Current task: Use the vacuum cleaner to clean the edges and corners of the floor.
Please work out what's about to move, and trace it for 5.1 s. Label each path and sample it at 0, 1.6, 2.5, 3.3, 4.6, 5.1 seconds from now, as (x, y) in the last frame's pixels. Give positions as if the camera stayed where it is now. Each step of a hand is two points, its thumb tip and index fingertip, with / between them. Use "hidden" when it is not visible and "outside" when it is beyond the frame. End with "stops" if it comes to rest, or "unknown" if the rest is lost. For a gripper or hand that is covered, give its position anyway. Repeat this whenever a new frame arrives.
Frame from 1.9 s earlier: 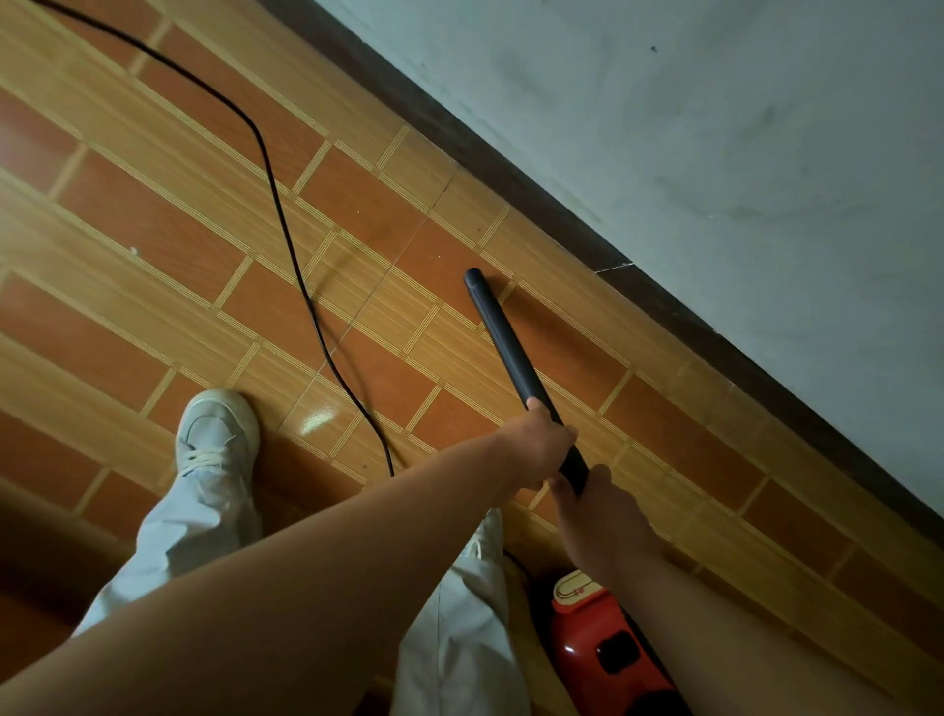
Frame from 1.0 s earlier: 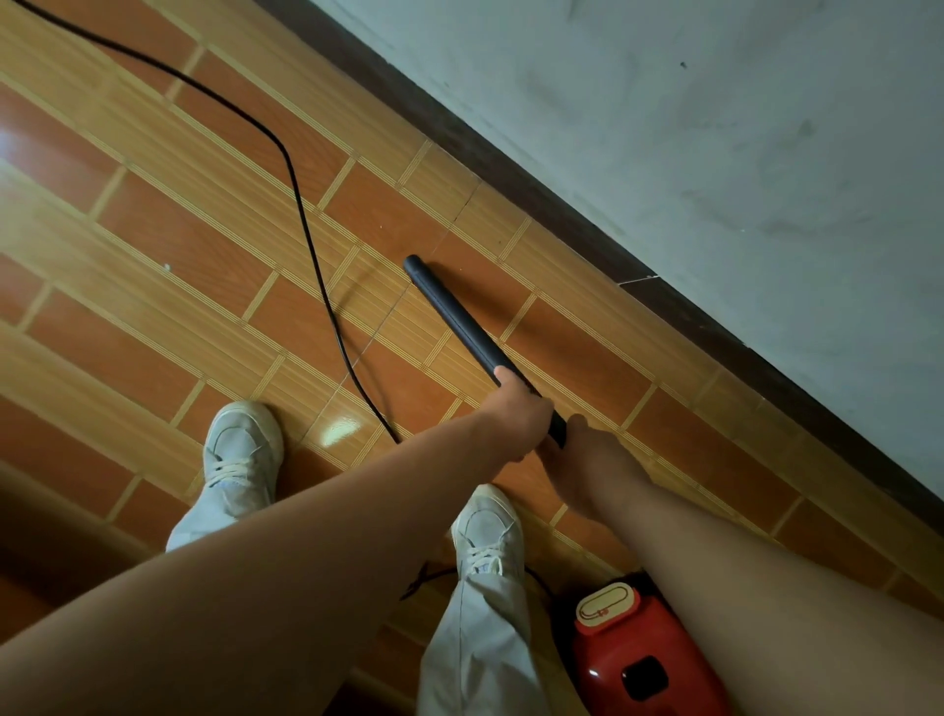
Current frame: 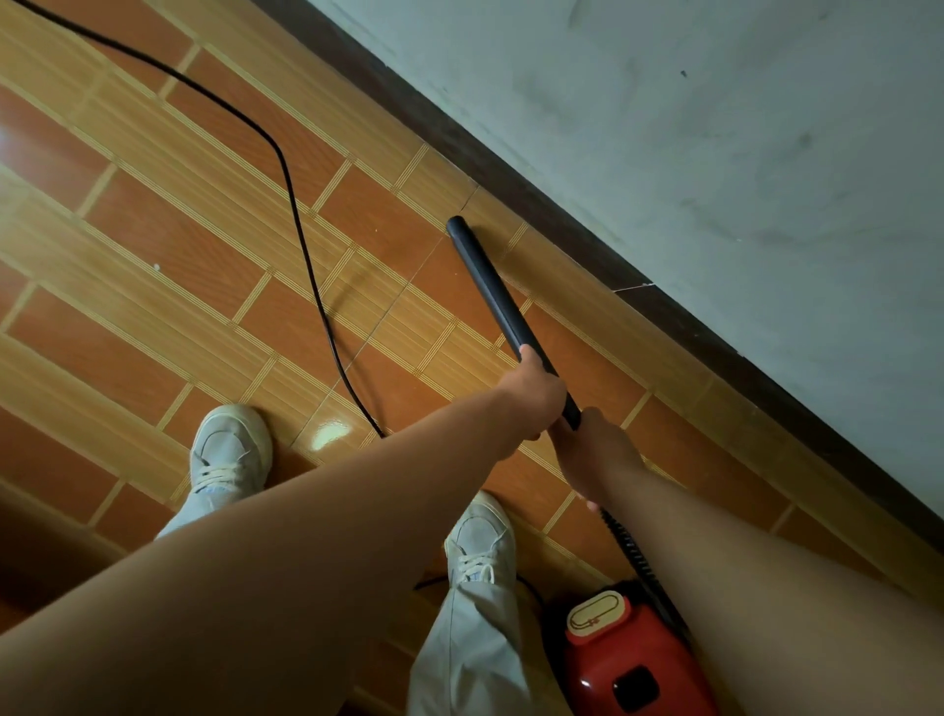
black vacuum wand with hose: (516, 328) (256, 329) (166, 292) (240, 141) (219, 107) (165, 51)
left hand: (555, 385)/(529, 345) (296, 368)/(275, 347) (193, 353)/(206, 329) (245, 216)/(269, 193) (229, 186)/(247, 171) (164, 122)/(182, 98)
right hand: (548, 405)/(570, 433) (321, 410)/(369, 425) (209, 363)/(256, 379) (263, 238)/(283, 275) (244, 206)/(269, 239) (213, 186)/(226, 200)

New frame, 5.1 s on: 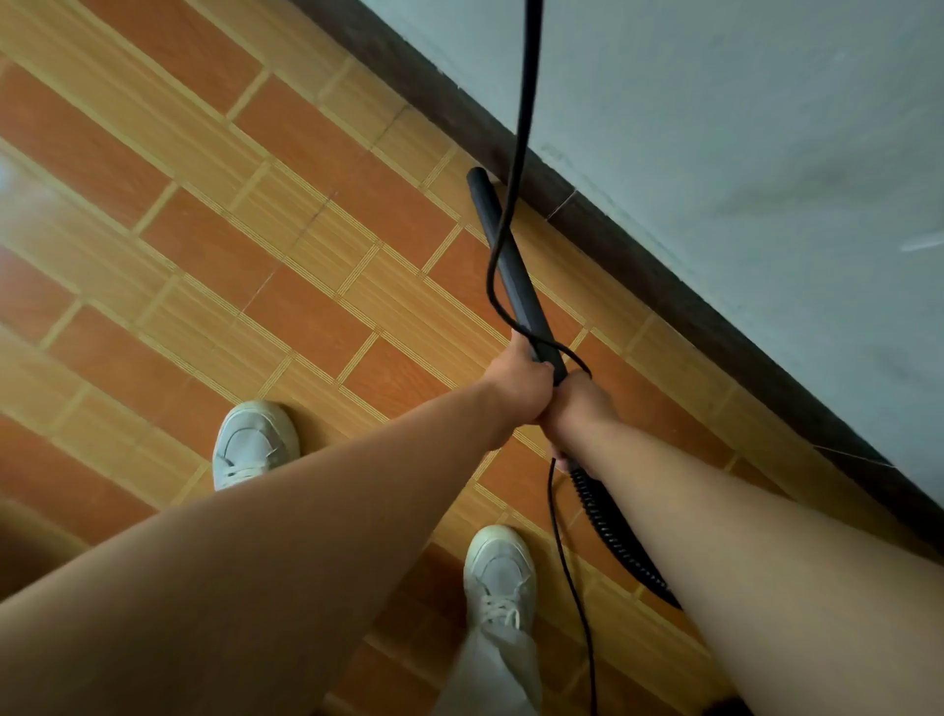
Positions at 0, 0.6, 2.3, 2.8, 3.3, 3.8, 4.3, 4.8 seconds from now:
black vacuum wand with hose: (519, 288) (419, 234) outside outside outside outside outside outside
left hand: (540, 365)/(525, 325) (427, 308)/(430, 278) (161, 25)/(193, 23) outside outside outside outside outside
right hand: (550, 405)/(555, 413) (451, 352)/(447, 365) (156, 43)/(195, 114) outside/(108, 43) outside outside outside outside

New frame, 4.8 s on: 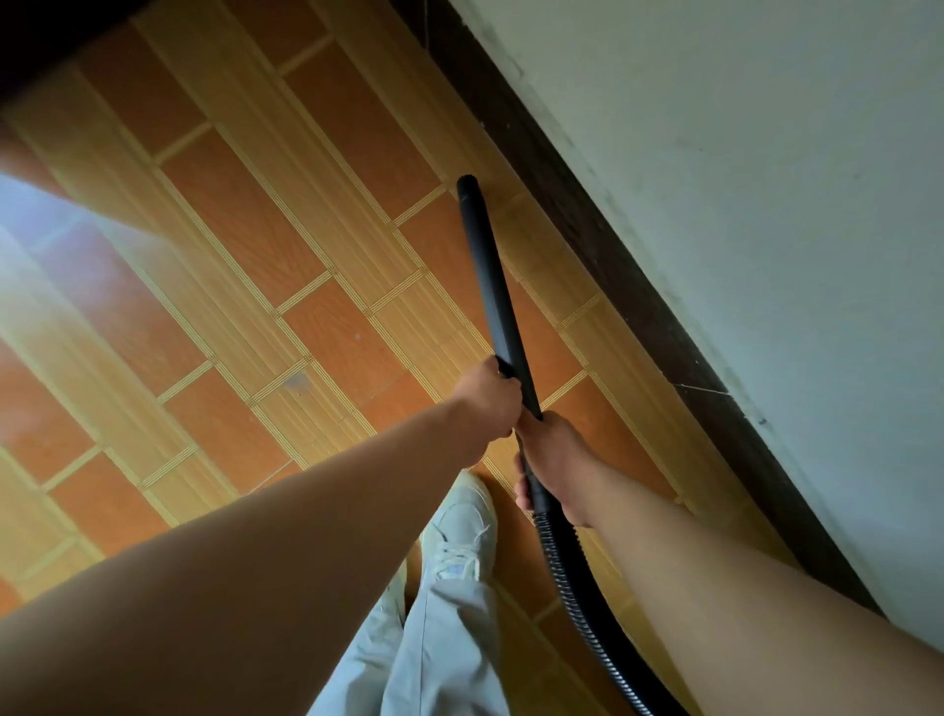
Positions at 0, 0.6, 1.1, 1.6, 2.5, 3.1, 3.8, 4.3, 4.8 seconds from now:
black vacuum wand with hose: (501, 317) (510, 279) (477, 221) (438, 165) (364, 65) (333, 27) (254, 63) (186, 119) (121, 176)
left hand: (507, 385)/(515, 380) (518, 332)/(499, 286) (489, 271)/(460, 224) (450, 212)/(426, 167) (377, 107)/(359, 70) (349, 60)/(330, 27) (277, 103)/(258, 71) (215, 154)/(183, 123) (153, 204)/(141, 179)
right hand: (505, 401)/(503, 436) (511, 364)/(515, 401) (476, 307)/(481, 347) (439, 242)/(438, 281) (361, 134)/(368, 187) (330, 92)/(340, 149) (273, 131)/(278, 180) (213, 180)/(232, 229) (152, 237)/(201, 285)

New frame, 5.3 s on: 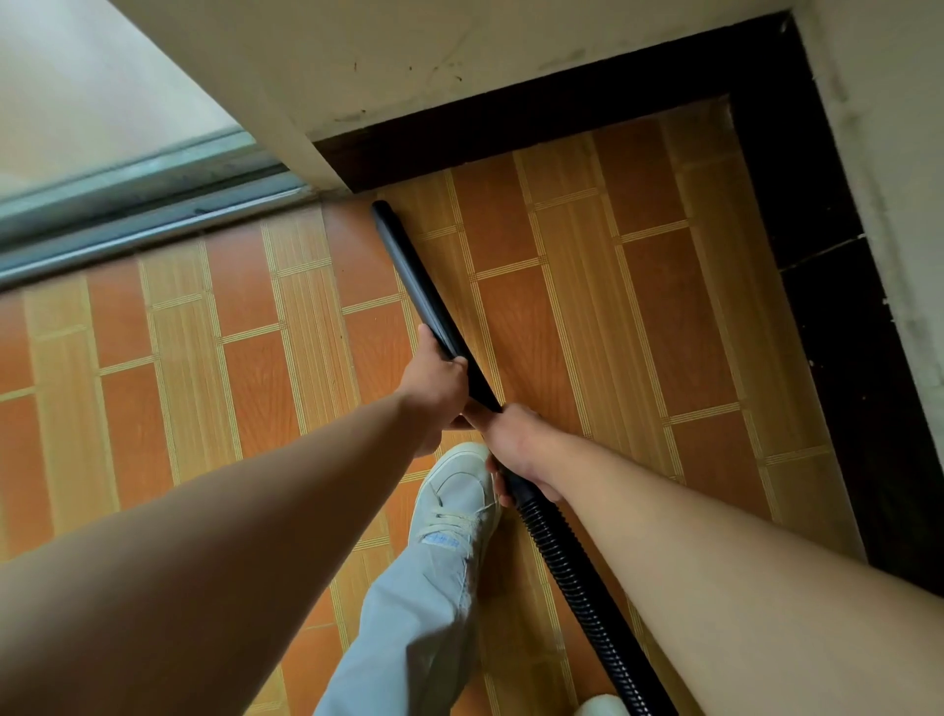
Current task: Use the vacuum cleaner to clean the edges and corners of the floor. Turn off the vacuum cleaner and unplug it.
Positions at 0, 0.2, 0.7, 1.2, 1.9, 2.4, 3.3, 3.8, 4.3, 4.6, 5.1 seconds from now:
black vacuum wand with hose: (445, 328) (446, 324) (540, 307) (661, 292) (737, 271) (745, 343) (754, 546) (746, 611) (725, 682) (678, 698) outside
left hand: (460, 360)/(431, 321) (464, 357)/(454, 327) (549, 344)/(541, 305) (667, 328)/(654, 277) (731, 307)/(727, 262) (736, 388)/(724, 323) (734, 568)/(736, 493) (725, 629)/(742, 557) (701, 689)/(700, 620) outside/(643, 677) outside
right hand: (456, 396)/(464, 440) (460, 387)/(465, 427) (547, 374)/(532, 418) (648, 360)/(619, 399) (711, 336)/(673, 372) (715, 421)/(671, 445) (704, 605)/(675, 647) (674, 659)/(636, 670) outside outside outside

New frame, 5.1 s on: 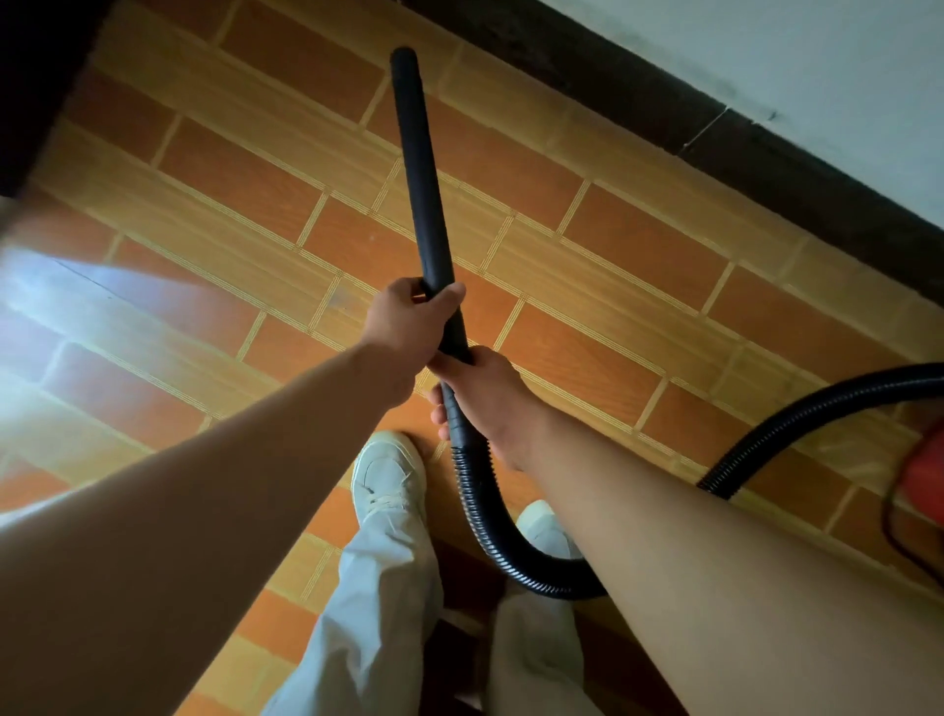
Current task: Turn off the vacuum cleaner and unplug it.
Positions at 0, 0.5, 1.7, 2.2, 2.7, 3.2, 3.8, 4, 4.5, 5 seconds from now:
black vacuum wand with hose: (434, 248) (320, 201) hidden outside outside outside outside outside outside outside
red canister vacuum cleaner: (925, 480) (925, 480) (925, 480) (925, 480) (925, 480) outside outside outside outside outside
left hand: (458, 281)/(444, 291) (518, 329)/(488, 349) unknown
right hand: (417, 355)/(428, 374) (519, 485)/(540, 451) outside outside outside outside outside outside outside outside

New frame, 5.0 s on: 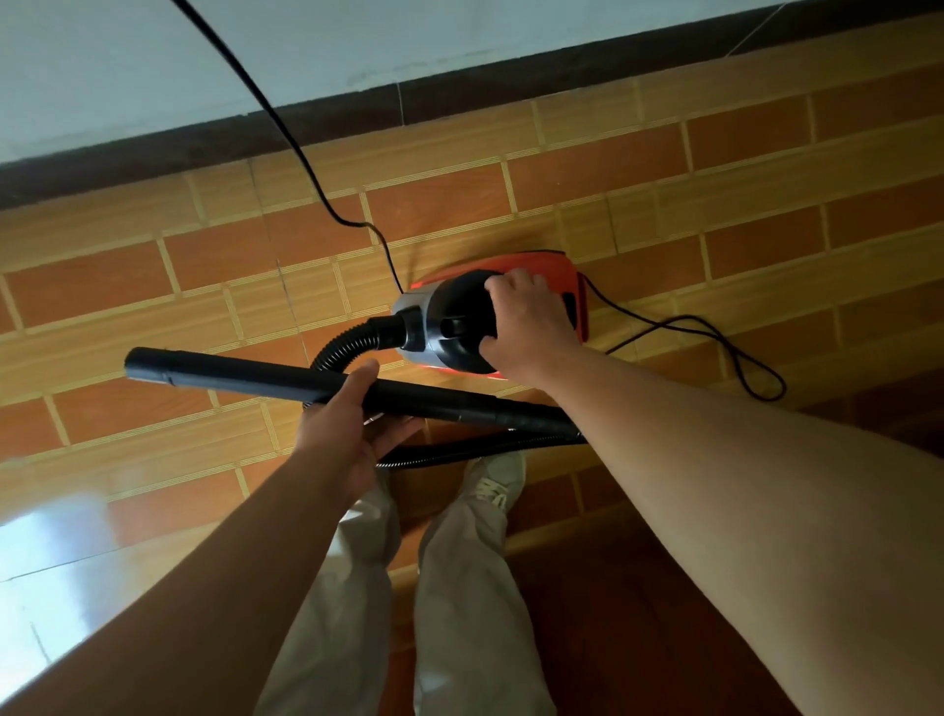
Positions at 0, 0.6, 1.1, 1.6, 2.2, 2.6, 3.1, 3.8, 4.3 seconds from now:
black vacuum wand with hose: (345, 391) (373, 379) (378, 375) (376, 373) (374, 377) (361, 375) (405, 341) (326, 349) (356, 365)
red canister vacuum cleaner: (490, 314) (499, 314) (499, 314) (499, 314) (499, 314) (499, 314) (499, 314) (495, 307) (518, 330)
left hand: (384, 367)/(380, 386) (412, 358)/(404, 373) (414, 353)/(407, 366) (418, 351)/(406, 364) (415, 358)/(406, 371) (415, 349)/(403, 370) (417, 318)/(395, 331) (342, 321)/(335, 339) (386, 341)/(380, 358)
right hand: (487, 333)/(490, 290) (577, 363)/(565, 363) (571, 367)/(568, 326) (574, 368)/(566, 339) (564, 369)/(564, 377) (510, 417)/(522, 384) (563, 373)/(562, 346) (459, 373)/(484, 312) (516, 400)/(532, 354)

